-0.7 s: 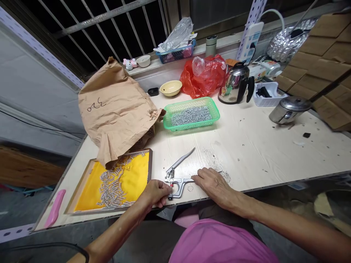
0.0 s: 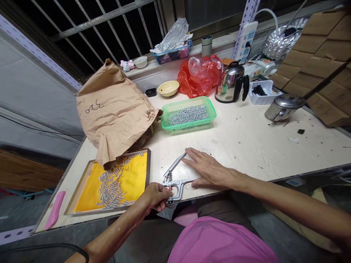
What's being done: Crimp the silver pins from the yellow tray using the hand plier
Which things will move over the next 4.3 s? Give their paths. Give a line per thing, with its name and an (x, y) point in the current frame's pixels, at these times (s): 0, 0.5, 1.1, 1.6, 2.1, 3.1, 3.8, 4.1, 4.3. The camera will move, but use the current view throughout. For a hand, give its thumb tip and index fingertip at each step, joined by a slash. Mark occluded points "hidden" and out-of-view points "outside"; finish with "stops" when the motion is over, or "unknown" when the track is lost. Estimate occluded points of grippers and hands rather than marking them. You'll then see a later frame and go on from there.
silver hand plier: (177, 179) (177, 180) (177, 181) (186, 175) (189, 170) (172, 168) (172, 167) (177, 170) (176, 171)
left hand: (178, 193)/(168, 200) (178, 192)/(167, 200) (177, 191)/(170, 199) (187, 183)/(186, 167) (191, 179)/(190, 164) (192, 181)/(195, 174) (201, 194)/(202, 188) (210, 198)/(215, 197) (212, 201)/(211, 196)
right hand: (194, 187)/(184, 163) (193, 183)/(186, 162) (195, 184)/(187, 161) (195, 185)/(191, 171) (199, 179)/(193, 164) (193, 158)/(193, 158) (161, 178)/(164, 180) (170, 191)/(171, 194) (166, 189)/(171, 191)

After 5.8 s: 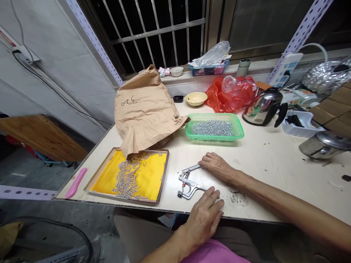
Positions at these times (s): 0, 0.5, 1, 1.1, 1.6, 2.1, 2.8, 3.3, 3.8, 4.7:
silver hand plier: (193, 183) (206, 183) (205, 178) (206, 177) (204, 173) (209, 177) (203, 172) (203, 172) (203, 175) (205, 177)
left hand: (221, 214)/(226, 204) (160, 175)/(162, 172) (160, 164)/(160, 167) (162, 165)/(160, 166) (159, 162)/(161, 168) (161, 163)/(160, 170) (198, 179)/(193, 183) (200, 179)/(192, 184) (203, 185)/(190, 189) (201, 180)/(198, 177)
right hand: (202, 166)/(201, 167) (198, 171)/(196, 170) (188, 185)/(187, 186) (186, 190)/(185, 191) (179, 182)/(180, 180) (212, 164)/(210, 163) (219, 179)/(218, 183) (219, 179)/(218, 183) (217, 186)/(211, 161) (216, 182)/(209, 166)

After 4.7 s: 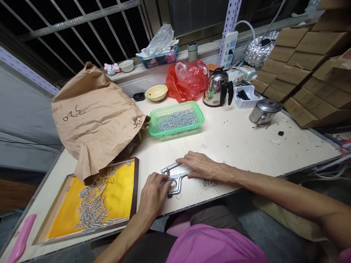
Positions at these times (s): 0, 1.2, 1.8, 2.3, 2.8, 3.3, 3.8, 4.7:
silver hand plier: (177, 175) (181, 172) (172, 181) (173, 178) (171, 187) (171, 187) (171, 187) (174, 180)
small silver pin: hidden hidden hidden hidden hidden hidden (118, 185) (166, 193)
left hand: (171, 181)/(169, 179) (187, 175)/(187, 170) (197, 194)/(197, 181) (204, 199)/(201, 188) (127, 177)/(133, 177) (126, 172)/(126, 176) (121, 183)/(120, 186) (170, 192)/(165, 196)
right hand: (188, 177)/(178, 163) (189, 175)/(189, 168) (180, 157)/(181, 156) (163, 201)/(166, 201) (167, 124)/(167, 121) (179, 158)/(174, 154) (182, 179)/(180, 179) (188, 182)/(189, 186)

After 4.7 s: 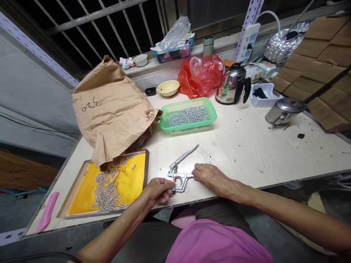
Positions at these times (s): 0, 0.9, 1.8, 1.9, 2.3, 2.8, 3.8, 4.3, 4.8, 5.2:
silver hand plier: (182, 173) (181, 175) (193, 168) (193, 167) (190, 166) (178, 174) (169, 178) stops
small silver pin: hidden hidden hidden hidden hidden hidden hidden hidden (120, 180) (114, 188)
left hand: (179, 183)/(173, 187) (181, 186)/(175, 189) (195, 177)/(194, 161) (196, 174)/(196, 164) (195, 167)/(192, 168) (204, 184)/(203, 170) (183, 190)/(189, 183) (133, 170)/(135, 172) (123, 181)/(125, 180) (116, 192)/(117, 191)
right hand: (197, 177)/(197, 180) (196, 178)/(188, 160) (203, 178)/(197, 161) (201, 176)/(198, 163) (195, 167)/(200, 168) (197, 161)/(192, 156) (158, 168)/(160, 171) (173, 140)/(171, 138) (121, 178)/(122, 179) (117, 185)/(117, 188)

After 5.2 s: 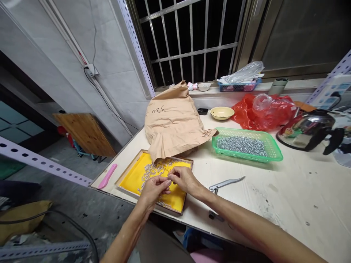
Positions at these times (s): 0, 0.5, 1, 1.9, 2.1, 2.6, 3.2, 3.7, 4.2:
silver hand plier: (222, 194) (222, 194) (228, 195) (227, 195) (226, 196) (228, 196) (239, 197) (238, 197) (228, 196)
small silver pin: (169, 178) (182, 183) (215, 202) (216, 206) (215, 206) (216, 206) hidden hidden hidden
left hand: (173, 182)/(169, 181) (186, 186)/(181, 184) (219, 201)/(211, 204) (224, 210)/(214, 209) (223, 210)/(213, 209) (223, 210)/(212, 211) (232, 203)/(238, 184) (245, 201)/(241, 199) (249, 214)/(252, 203)
right hand: (170, 176)/(169, 179) (197, 177)/(191, 168) (245, 208)/(241, 207) (243, 212)/(239, 193) (245, 218)/(233, 177) (243, 208)/(237, 188) (255, 216)/(246, 188) (247, 201)/(249, 202) (254, 200)/(247, 190)

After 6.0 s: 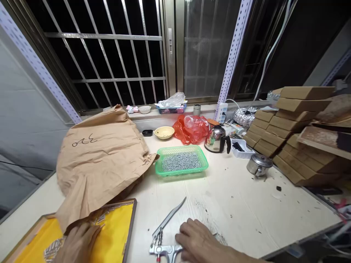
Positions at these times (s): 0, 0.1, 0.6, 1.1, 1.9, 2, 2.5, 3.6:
silver hand plier: (169, 243) (170, 243) (172, 250) (173, 244) (172, 243) (172, 243) (173, 244) (182, 242)
small silver pin: hidden hidden hidden (141, 250) outside outside outside hidden
left hand: (93, 238)/(100, 234) (96, 235)/(101, 235) (109, 243)/(108, 251) (141, 249)/(138, 253) (169, 262)/outside (170, 262)/outside outside (183, 256)/(183, 235)
right hand: (182, 258)/(182, 247) (183, 254)/(183, 248) (188, 249)/(186, 254) (190, 247)/(188, 252) (191, 247)/(188, 250) (191, 248)/(188, 250) (189, 256)/(185, 243) (188, 249)/(180, 225)

